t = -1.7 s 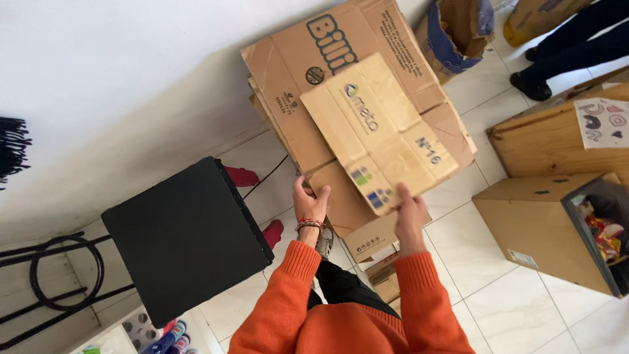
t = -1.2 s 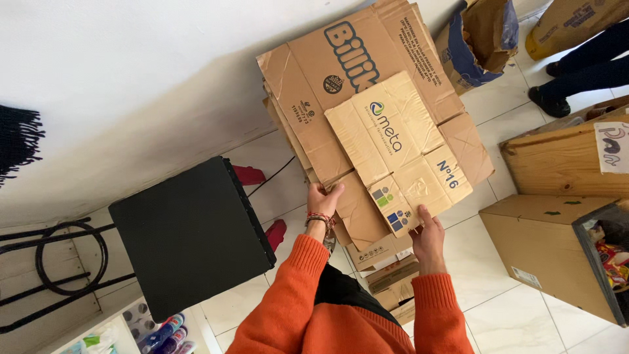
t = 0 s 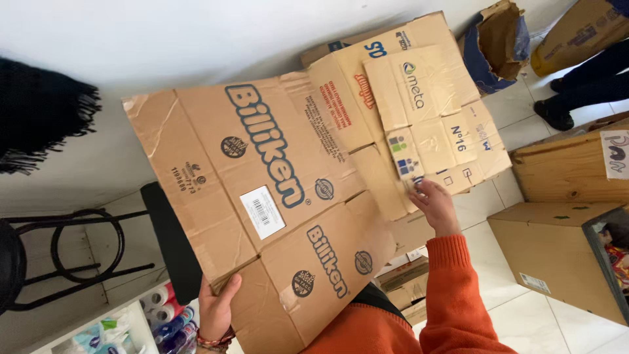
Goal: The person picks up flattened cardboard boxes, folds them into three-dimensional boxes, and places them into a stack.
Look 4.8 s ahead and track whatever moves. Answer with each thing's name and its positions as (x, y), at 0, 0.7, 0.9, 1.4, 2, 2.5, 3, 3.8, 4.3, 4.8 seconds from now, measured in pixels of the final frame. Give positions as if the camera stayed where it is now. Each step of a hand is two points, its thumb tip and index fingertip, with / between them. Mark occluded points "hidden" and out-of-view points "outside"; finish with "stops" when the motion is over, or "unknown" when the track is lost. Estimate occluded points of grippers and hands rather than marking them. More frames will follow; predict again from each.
brown Billiken cardboard box: (270, 216) (203, 235) (189, 227) (166, 225) (158, 241) (181, 255) (179, 251) (189, 240) (178, 238) (174, 233)
left hand: (238, 276)/(221, 251) (194, 307)/(191, 288) (182, 302)/(186, 278) (125, 268)/(136, 263) (137, 296)/(101, 288) (187, 266)/(165, 274) (156, 286)/(144, 277) (184, 255)/(136, 221) (184, 224)/(159, 199) (158, 189)/(140, 189)
right hand: (421, 185)/(417, 180) (181, 266)/(216, 211) (165, 249)/(206, 195) (218, 214)/(210, 189) (223, 182)/(207, 173) (168, 233)/(171, 204) (185, 259)/(182, 215) (200, 245)/(191, 227) (245, 211)/(240, 188) (239, 224)/(234, 207)

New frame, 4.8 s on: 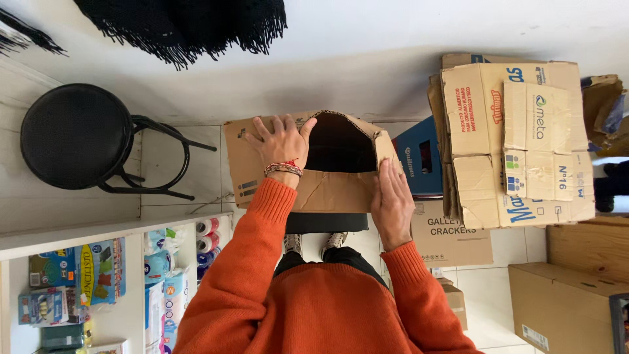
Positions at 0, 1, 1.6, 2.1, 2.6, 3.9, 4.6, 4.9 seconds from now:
brown Billiken cardboard box: (313, 165) (318, 177) (321, 178) (329, 175) (324, 174) (319, 162) (328, 173) (330, 176)
left hand: (315, 122)/(287, 117) (283, 165)/(272, 155) (274, 135)/(261, 140) (289, 141)/(274, 137) (236, 155)/(255, 171) (259, 195)/(240, 183) (252, 188)/(244, 171) (252, 194)/(241, 173)
right hand: (377, 177)/(382, 160) (283, 189)/(294, 177) (289, 237)/(317, 219) (287, 194)/(301, 174) (415, 140)/(379, 152) (393, 148)/(405, 130) (350, 169)/(362, 136) (370, 145)/(370, 138)

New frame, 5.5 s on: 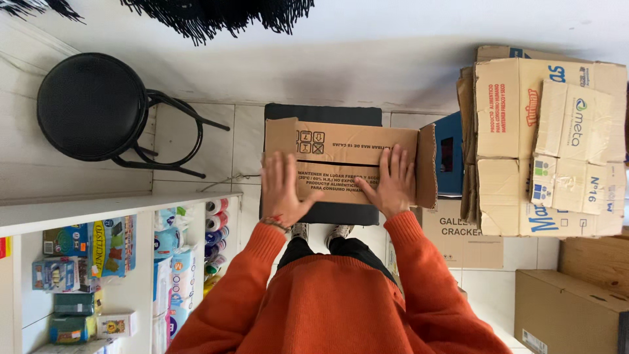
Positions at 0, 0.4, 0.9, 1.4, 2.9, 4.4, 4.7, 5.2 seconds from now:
brown Billiken cardboard box: (347, 163) (348, 160) (347, 156) (346, 161) (340, 171) (359, 207) (375, 265) outside
left hand: (318, 184)/(286, 150) (362, 173)/(334, 126) (364, 124)/(329, 116) (361, 137)/(326, 125) (288, 152)/(256, 136) (276, 161)/(275, 166) (316, 195)/(305, 200) (416, 319)/(408, 296)
right hand: (354, 181)/(385, 149) (411, 157)/(418, 142) (421, 168)/(424, 150) (385, 174)/(382, 159) (392, 173)/(414, 164) (430, 250)/(421, 240) (418, 319)/(415, 312) outside

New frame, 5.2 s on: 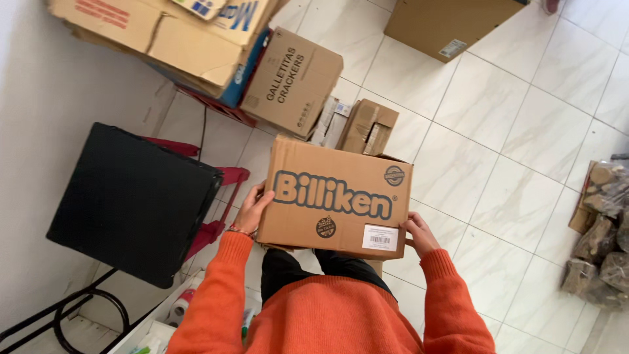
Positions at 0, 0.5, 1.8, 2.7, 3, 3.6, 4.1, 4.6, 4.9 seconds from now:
brown Billiken cardboard box: (336, 199) (359, 152) (293, 65) (298, 59) stops
small tan meta N°16 cardboard box: (200, 6) (200, 6) (200, 6) (200, 6) (200, 6) outside (224, 72) (203, 141) (163, 188)
left hand: (277, 192)/(271, 183) (311, 160)/(292, 156) (281, 109)/(263, 115) (228, 83)/(224, 98) (219, 86)/(213, 112) (182, 60)/(160, 44) (232, 126)/(221, 105) (209, 186)/(195, 164) (193, 244)/(172, 206)
right hand: (398, 223)/(397, 215) (406, 161)/(414, 152) (321, 48)/(334, 22) (246, 8)/(263, 15) (244, 19)/(268, 27) (247, 15)/(252, 12) (291, 82)/(291, 82) (261, 106)/(261, 110) (205, 130)/(210, 132)

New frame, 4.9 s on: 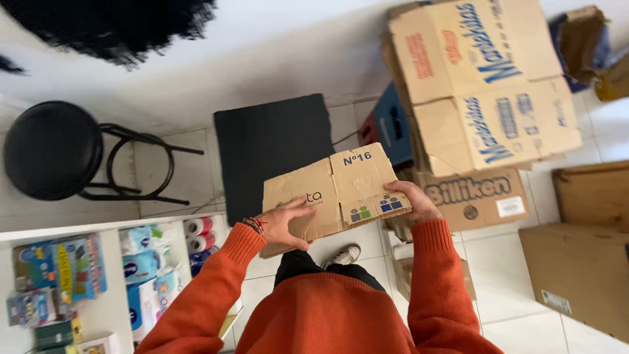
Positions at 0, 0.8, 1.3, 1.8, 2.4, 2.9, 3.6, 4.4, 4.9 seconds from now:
small tan meta N°16 cardboard box: (332, 197) (298, 167) (292, 166) (286, 155) (300, 151) (301, 155) (299, 161) (304, 159) (298, 162)
left hand: (306, 252)/(316, 207) (272, 192)/(272, 187) (243, 168)/(250, 168) (254, 156)/(250, 154) (275, 184)/(270, 181) (273, 184)/(261, 172) (297, 157)/(295, 138) (299, 127)/(295, 122) (282, 171)/(286, 157)
right hand: (386, 187)/(383, 189) (287, 174)/(301, 164) (312, 167)/(314, 150) (272, 194)/(259, 168) (289, 175)/(284, 136) (281, 163)/(292, 143) (303, 160)/(304, 138) (309, 163)/(302, 151) (300, 189)/(292, 179)

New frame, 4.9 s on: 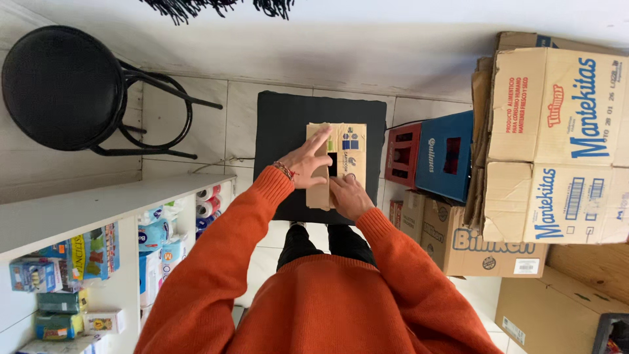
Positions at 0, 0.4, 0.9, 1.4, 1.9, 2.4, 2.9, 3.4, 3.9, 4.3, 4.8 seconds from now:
small tan meta N°16 cardboard box: (336, 165) (338, 163) (333, 165) (342, 149) (335, 170) (333, 165) (329, 164) (332, 165) (335, 164) (329, 167) (327, 167)
left hand: (323, 180)/(331, 165) (329, 165)/(318, 154) (313, 159)/(299, 134) (293, 146)/(306, 151) (316, 186)/(300, 156) (323, 188)/(308, 184) (329, 163)/(336, 137) (342, 143)/(340, 132) (346, 136)/(339, 132) (332, 181)/(338, 168) (325, 180)/(313, 165)
right hand: (332, 195)/(325, 183) (334, 202)/(344, 195) (365, 163)/(372, 149) (389, 160)/(374, 160) (349, 174)/(368, 157) (358, 167)/(346, 153) (340, 177)/(347, 145) (351, 173)/(348, 151) (338, 181)/(337, 159) (330, 200)/(329, 181) (335, 201)/(331, 187)

